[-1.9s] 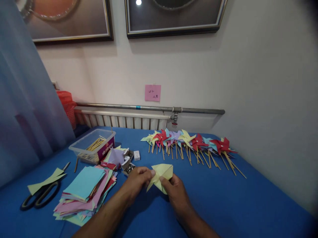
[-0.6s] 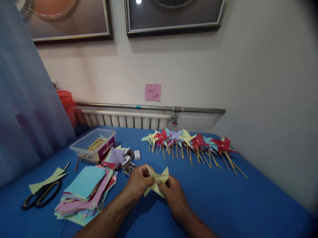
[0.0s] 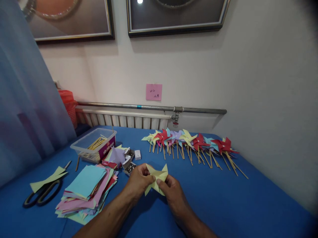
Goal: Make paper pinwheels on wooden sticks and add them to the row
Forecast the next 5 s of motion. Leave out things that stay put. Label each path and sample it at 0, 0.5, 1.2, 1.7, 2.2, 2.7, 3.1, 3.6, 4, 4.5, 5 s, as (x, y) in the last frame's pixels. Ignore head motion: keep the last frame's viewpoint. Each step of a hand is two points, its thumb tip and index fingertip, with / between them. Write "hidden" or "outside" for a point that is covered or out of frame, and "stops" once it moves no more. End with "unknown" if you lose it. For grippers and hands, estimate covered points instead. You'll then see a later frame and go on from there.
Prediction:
yellow paper pinwheel: (157, 179) (159, 179) (158, 180) (155, 182) (153, 177) (157, 176) (159, 176) (159, 175) (160, 174) (161, 173) (163, 171)
left hand: (158, 178)/(153, 173) (155, 171)/(151, 172) (154, 175)/(152, 171) (152, 187)/(156, 181) (151, 177)/(150, 172) (156, 176)/(154, 170) (155, 171)/(152, 170) (156, 177)/(152, 175) (156, 174)/(154, 172) (152, 168)/(150, 166) (159, 176)/(158, 184)
right hand: (155, 177)/(152, 175) (158, 177)/(155, 173) (156, 179)/(153, 176) (153, 184)/(149, 183) (161, 173)/(154, 177) (153, 175)/(155, 174) (157, 175)/(158, 174) (157, 174)/(157, 174) (157, 173)/(157, 172) (160, 174)/(160, 172) (162, 172)/(161, 171)

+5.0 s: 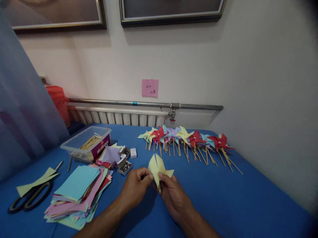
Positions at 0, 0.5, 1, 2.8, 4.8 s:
yellow paper pinwheel: (158, 170) (157, 172) (154, 171) (156, 178) (157, 178)
left hand: (154, 175)/(153, 183) (153, 175)/(152, 182) (144, 165)/(141, 170) (145, 169)/(148, 174) (150, 174)/(152, 180)
right hand: (157, 171)/(157, 170) (155, 172)/(153, 170) (154, 174)/(155, 173) (152, 176)/(151, 176) unknown

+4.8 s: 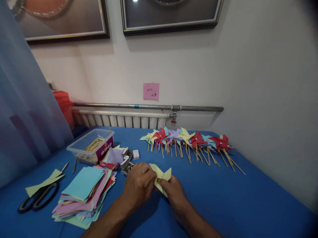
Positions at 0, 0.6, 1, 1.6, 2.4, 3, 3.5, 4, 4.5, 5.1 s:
left hand: (153, 174)/(155, 180) (153, 175)/(156, 181) (154, 176)/(156, 181) (154, 177)/(156, 180) (157, 178)/(156, 173) (157, 181)/(155, 171) (159, 178)/(156, 172) (155, 171)/(151, 175) (128, 164)/(130, 167) (126, 169)/(129, 171)

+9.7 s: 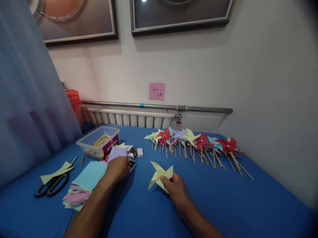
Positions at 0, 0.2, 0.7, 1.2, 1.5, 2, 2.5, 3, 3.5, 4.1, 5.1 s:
small metal thumbtack: hidden hidden hidden hidden hidden (146, 175) (146, 181) hidden hidden hidden (161, 176)
left hand: (126, 166)/(128, 168) (126, 167)/(127, 169) (126, 164)/(125, 166) (134, 163)/(134, 165) (144, 174)/(144, 179) (141, 177)/(144, 181) (142, 182)/(145, 185) (142, 182)/(145, 186) (141, 179)/(143, 183) (141, 175)/(143, 179) (157, 176)/(159, 178)

